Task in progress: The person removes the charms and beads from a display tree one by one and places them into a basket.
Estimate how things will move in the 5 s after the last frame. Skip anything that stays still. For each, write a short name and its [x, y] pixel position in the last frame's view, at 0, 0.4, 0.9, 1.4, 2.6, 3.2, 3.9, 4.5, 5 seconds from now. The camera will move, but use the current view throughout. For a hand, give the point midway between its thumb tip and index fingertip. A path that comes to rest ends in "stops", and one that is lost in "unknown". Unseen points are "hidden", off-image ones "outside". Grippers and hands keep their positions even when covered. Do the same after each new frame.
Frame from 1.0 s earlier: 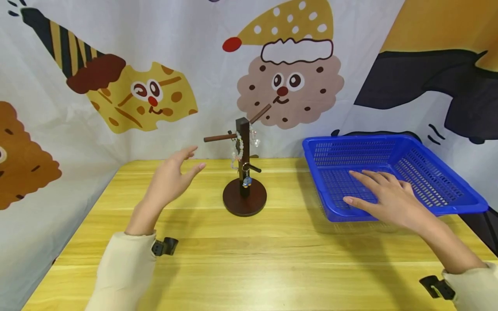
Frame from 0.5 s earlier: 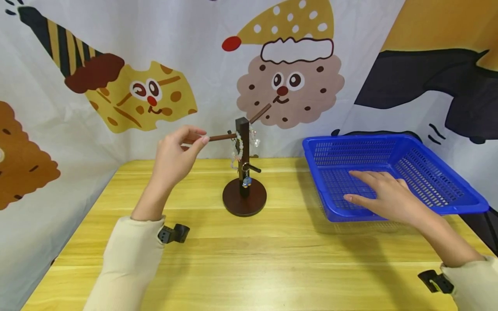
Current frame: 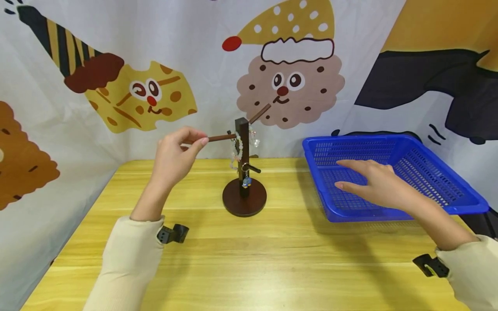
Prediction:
blue charm keychain: [247, 181] [247, 181] [247, 181] [247, 181] [247, 179] [254, 178] [266, 178] [274, 179] [282, 178]
right hand: [339, 174] [312, 169] [286, 170] [267, 177] [248, 182] [256, 183] [268, 183] [276, 184] [284, 182]

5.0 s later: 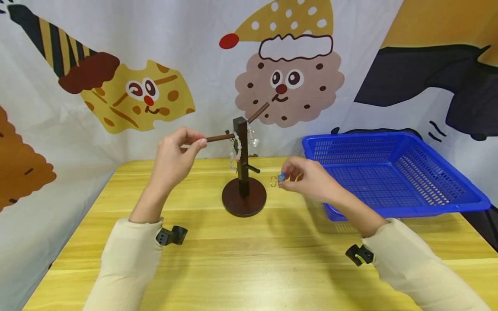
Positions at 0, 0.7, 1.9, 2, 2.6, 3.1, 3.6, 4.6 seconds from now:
blue charm keychain: [281, 178] [301, 171] [351, 196] [351, 197] hidden hidden hidden hidden
right hand: [283, 182] [303, 176] [353, 198] [353, 200] [357, 193] [343, 178] [314, 176] [271, 156]

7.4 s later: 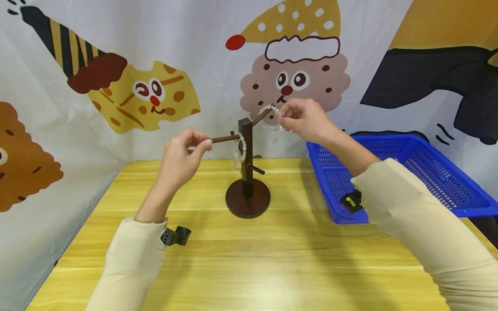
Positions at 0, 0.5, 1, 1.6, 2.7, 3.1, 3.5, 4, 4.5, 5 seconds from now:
clear bead bracelet: [271, 116] [282, 113] [287, 118] [298, 131] [342, 164] [354, 178] [356, 193] [354, 200] [352, 208] [352, 208]
right hand: [281, 120] [290, 114] [297, 120] [309, 134] [355, 166] [367, 181] [368, 195] [366, 202] [367, 197] [362, 185]

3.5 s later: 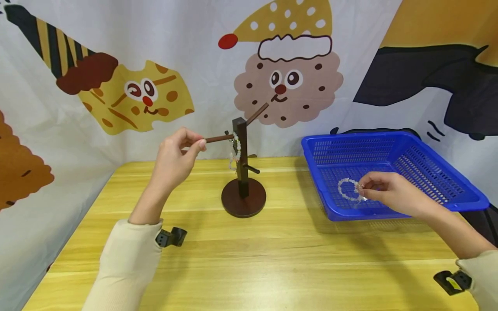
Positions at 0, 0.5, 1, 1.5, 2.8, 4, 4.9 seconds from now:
clear bead bracelet: [349, 190] [347, 197] [344, 205] stops
right hand: [362, 192] [359, 199] [361, 194] [356, 183] [306, 172] [273, 129] [268, 109]

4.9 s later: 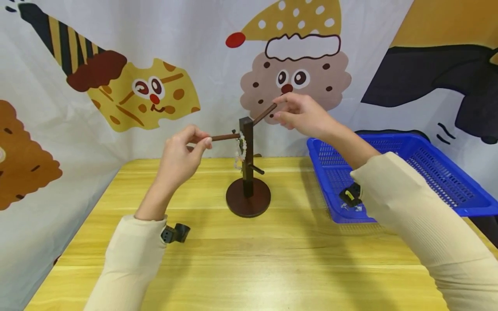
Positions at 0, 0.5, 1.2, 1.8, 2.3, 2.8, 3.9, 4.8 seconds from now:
left hand: [211, 139] [207, 134] [211, 135] [240, 182] [249, 185] [248, 181] [229, 169] [229, 156]
right hand: [274, 108] [282, 114] [286, 118] [287, 118] [287, 118] [289, 120] [279, 137] [256, 145]

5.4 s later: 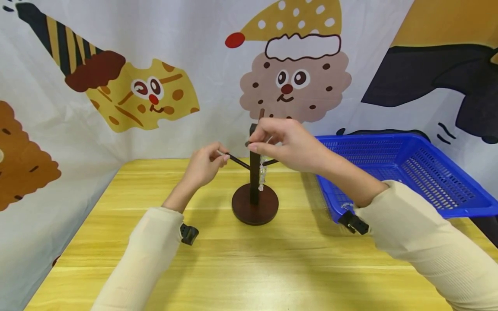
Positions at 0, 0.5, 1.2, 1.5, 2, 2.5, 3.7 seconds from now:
right hand: [252, 147] [257, 148] [272, 166] [271, 176] [269, 185] [266, 183] [267, 182]

